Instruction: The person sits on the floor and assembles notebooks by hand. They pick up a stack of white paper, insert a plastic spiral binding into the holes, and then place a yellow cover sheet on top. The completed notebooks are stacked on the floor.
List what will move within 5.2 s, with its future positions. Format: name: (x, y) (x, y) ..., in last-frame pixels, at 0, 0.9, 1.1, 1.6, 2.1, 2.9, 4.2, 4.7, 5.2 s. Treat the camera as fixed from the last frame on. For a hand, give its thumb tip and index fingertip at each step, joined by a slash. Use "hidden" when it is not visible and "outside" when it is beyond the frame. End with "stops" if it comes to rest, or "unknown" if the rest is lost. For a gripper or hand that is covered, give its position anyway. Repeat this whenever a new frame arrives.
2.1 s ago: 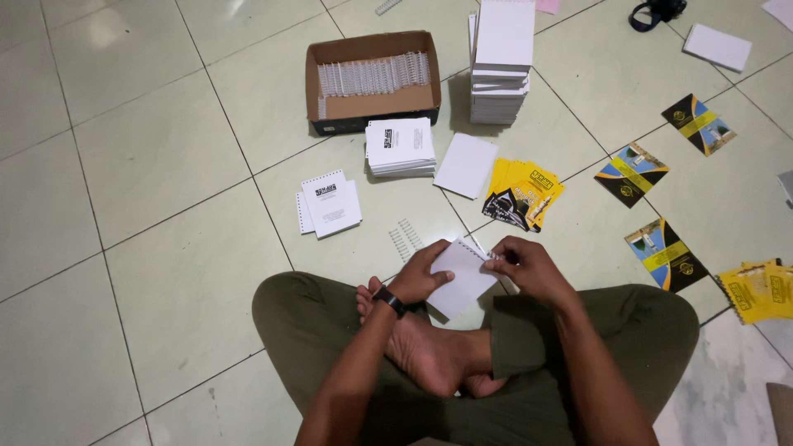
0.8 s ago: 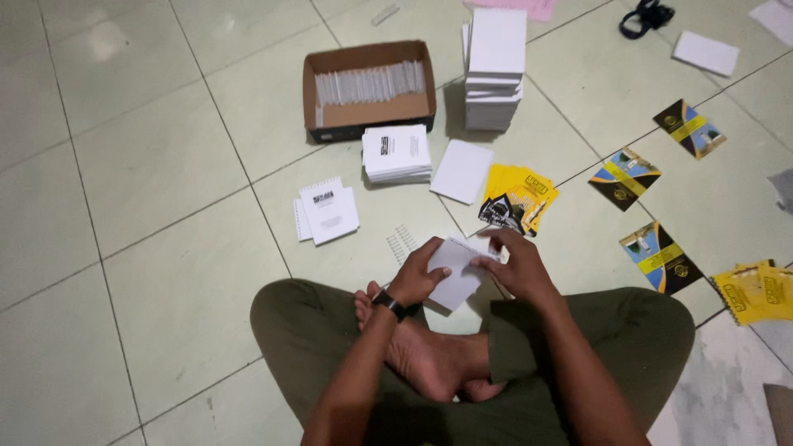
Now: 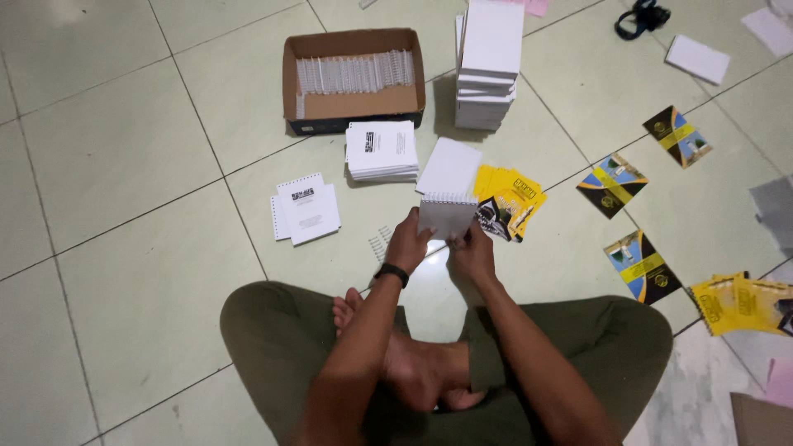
white spiral notebook: (446, 217) (496, 30) stops
punched white paper stack with logo: (307, 208) (307, 208) (307, 208) (305, 206) (306, 216) (445, 219) (433, 227) (430, 226) (428, 241)
yellow cover sheet: (515, 206) (515, 206) (515, 206) (515, 206) (515, 206) (515, 206) (517, 205) (522, 202) (427, 222)
left hand: (433, 228)/(425, 212) (431, 214)/(426, 213) (380, 194)/(381, 193) (292, 221)/(274, 211) (298, 205)/(263, 201) (431, 223)/(423, 208) (427, 229)/(419, 220) (426, 230)/(417, 220) (418, 224)/(411, 222)
right hand: (453, 234)/(457, 224) (505, 94)/(526, 78) (438, 161)/(445, 160) (321, 216)/(331, 205) (319, 227)/(329, 207) (453, 232)/(456, 226) (503, 222)/(533, 222) (522, 221)/(538, 217) (461, 212)/(464, 209)

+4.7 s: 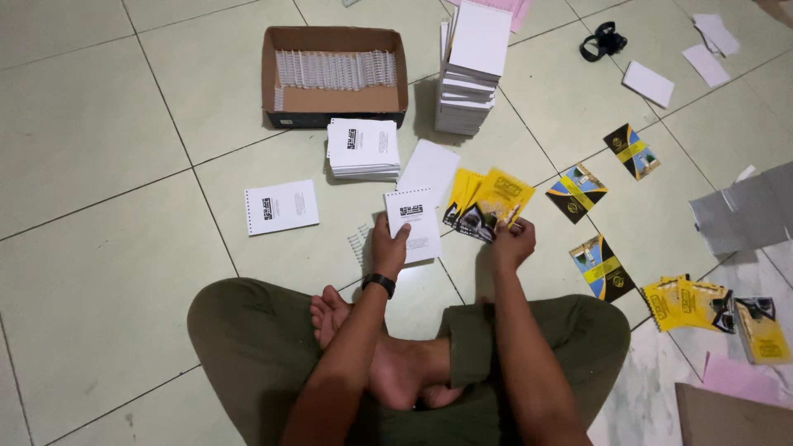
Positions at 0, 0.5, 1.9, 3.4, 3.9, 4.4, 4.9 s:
punched white paper stack with logo: (413, 224) (411, 239) (416, 230) (428, 230) (431, 228) (308, 217) (351, 232)
yellow cover sheet: (498, 206) (410, 220) (411, 190) hidden hidden hidden hidden
blank white cover sheet: (429, 170) (429, 170) (418, 227) (427, 229) (431, 226) (313, 214) (358, 229)
white spiral binding: (367, 238) (367, 238) (367, 238) hidden hidden (370, 245) (417, 245)
left hand: (409, 227)/(400, 218) (401, 222)/(395, 219) (407, 217)/(401, 217) (416, 230)/(405, 219) (421, 233)/(409, 221) (305, 213)/(279, 203) (347, 223)/(332, 207)
right hand: (499, 223)/(513, 219) (443, 211)/(446, 209) (439, 231)/(442, 215) (439, 236)/(442, 233) (439, 238)/(444, 236) (379, 256)/(382, 242) (417, 252)/(415, 238)

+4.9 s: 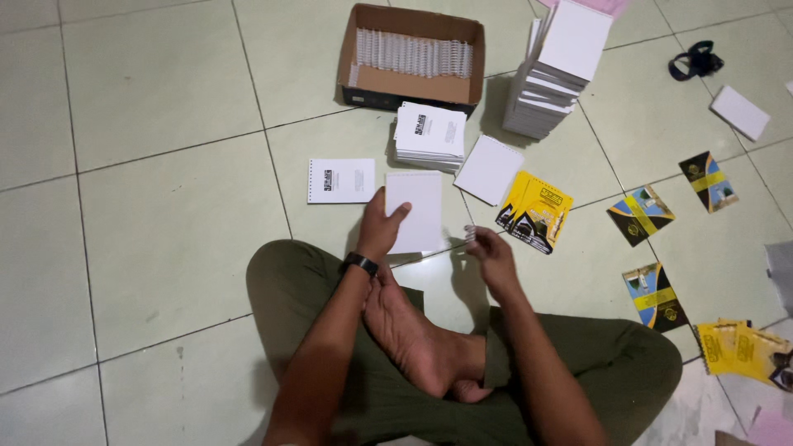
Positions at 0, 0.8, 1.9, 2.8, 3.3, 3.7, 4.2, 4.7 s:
punched white paper stack with logo: (413, 213) (472, 266) (472, 279) (470, 283) (470, 286) (470, 282) stops
blank white cover sheet: (413, 213) (472, 266) (472, 279) hidden hidden hidden hidden hidden
white spiral binding: (471, 238) (500, 234) (499, 244) (498, 247) (500, 251) (499, 246) (498, 244) (493, 242)
left hand: (411, 204)/(397, 186) (478, 259)/(473, 247) (485, 273)/(481, 250) (490, 277)/(483, 242) (480, 280)/(483, 250) (487, 273)/(482, 242) (490, 271)/(481, 238) (487, 268)/(478, 235)
right hand: (472, 245)/(471, 231) (513, 243)/(512, 224) (489, 246)/(491, 231) (484, 252)/(491, 243) (487, 250)/(487, 251) (490, 244)/(489, 243) (490, 244)/(494, 248) (495, 241)/(493, 249)

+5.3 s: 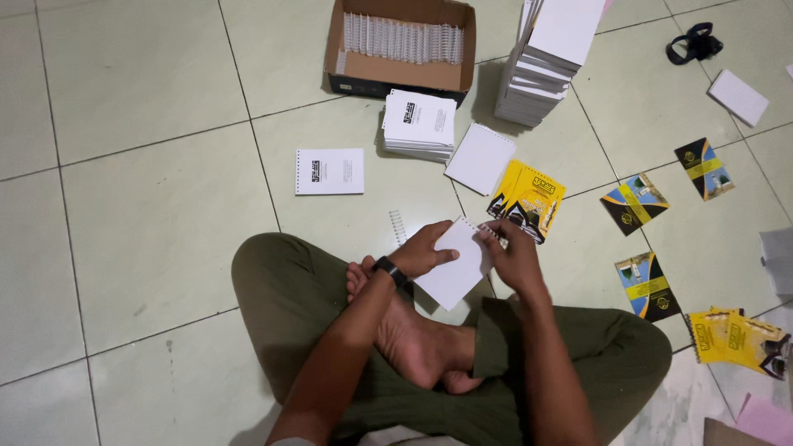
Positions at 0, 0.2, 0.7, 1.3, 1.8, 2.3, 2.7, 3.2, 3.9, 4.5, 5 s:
left hand: (468, 252)/(463, 221) (468, 252)/(463, 222) (469, 249)/(462, 220) (464, 250)/(462, 233) (466, 252)/(464, 238) (475, 259)/(469, 228) (475, 257)/(467, 225) (475, 255)/(467, 223) (477, 262)/(472, 227) (478, 265)/(474, 230) (476, 255)/(470, 223)
right hand: (481, 232)/(483, 233) (480, 233)/(484, 235) (489, 230)/(491, 229) (490, 234)/(496, 230) (490, 236)/(499, 231) (484, 243)/(492, 240) (476, 240)/(483, 234) (476, 232)/(478, 221) (488, 249)/(492, 245) (485, 241)/(488, 236) (487, 241)/(497, 236)

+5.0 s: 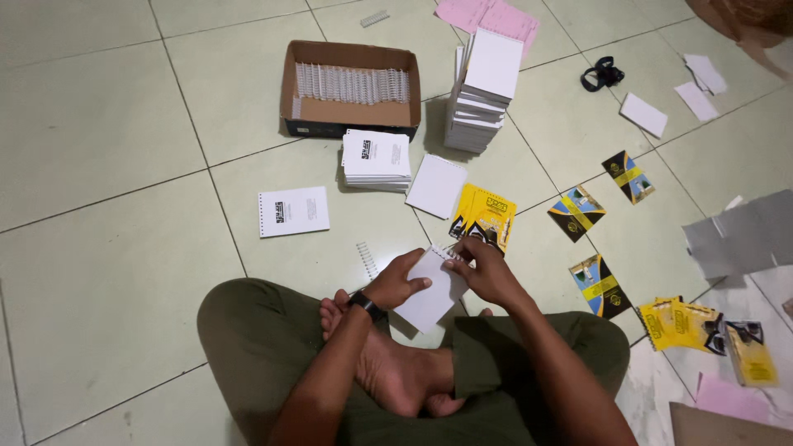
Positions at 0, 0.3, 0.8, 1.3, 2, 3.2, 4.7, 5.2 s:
punched white paper stack with logo: (430, 289) (430, 280) (434, 227) (472, 150) (505, 52) (499, 72) (513, 67) (513, 67)
punched white paper stack with logo: (294, 212) (294, 212) (294, 212) (294, 212) (294, 212) (294, 212) (301, 209) (412, 228)
white spiral binding: (447, 254) (443, 250) (437, 213) (476, 105) (516, 13) (514, 32) hidden hidden
left hand: (440, 278)/(431, 248) (438, 272)/(426, 242) (423, 234)/(410, 211) (455, 159)/(445, 136) (497, 2)/(478, 47) (547, 21)/(502, 39) (322, 229)/(318, 227) (343, 215)/(317, 207)
right hand: (448, 263)/(456, 257) (454, 265)/(461, 256) (435, 247)/(438, 229) (470, 182)/(500, 155) (552, 4)/(515, 54) (552, 75)/(510, 65) (315, 204)/(308, 185) (436, 248)/(430, 227)

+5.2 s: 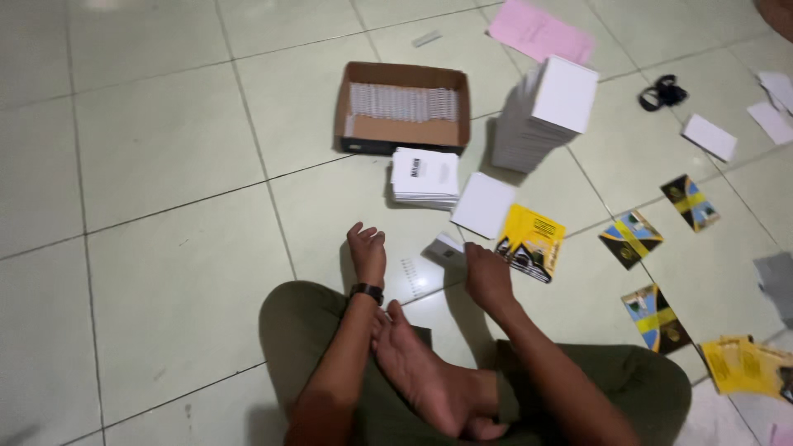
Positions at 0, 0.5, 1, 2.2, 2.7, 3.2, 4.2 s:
punched white paper stack with logo: (451, 253) (484, 240) (479, 232) (463, 262) (460, 270) (451, 273) (446, 268)
yellow cover sheet: (533, 244) (533, 244) (533, 244) (534, 243) (480, 248) (448, 249) (440, 247)
left hand: (382, 236)/(357, 225) (467, 245)/(466, 230) (466, 234)/(459, 223) (458, 266)/(452, 253) (462, 265)/(453, 250) (448, 253)/(442, 243) (434, 246)/(429, 240)
right hand: (475, 274)/(470, 252) (485, 255)/(490, 237) (476, 247)/(487, 243) (539, 272)/(533, 261) (507, 275)/(489, 262) (472, 269)/(472, 244) (491, 239)/(479, 223)

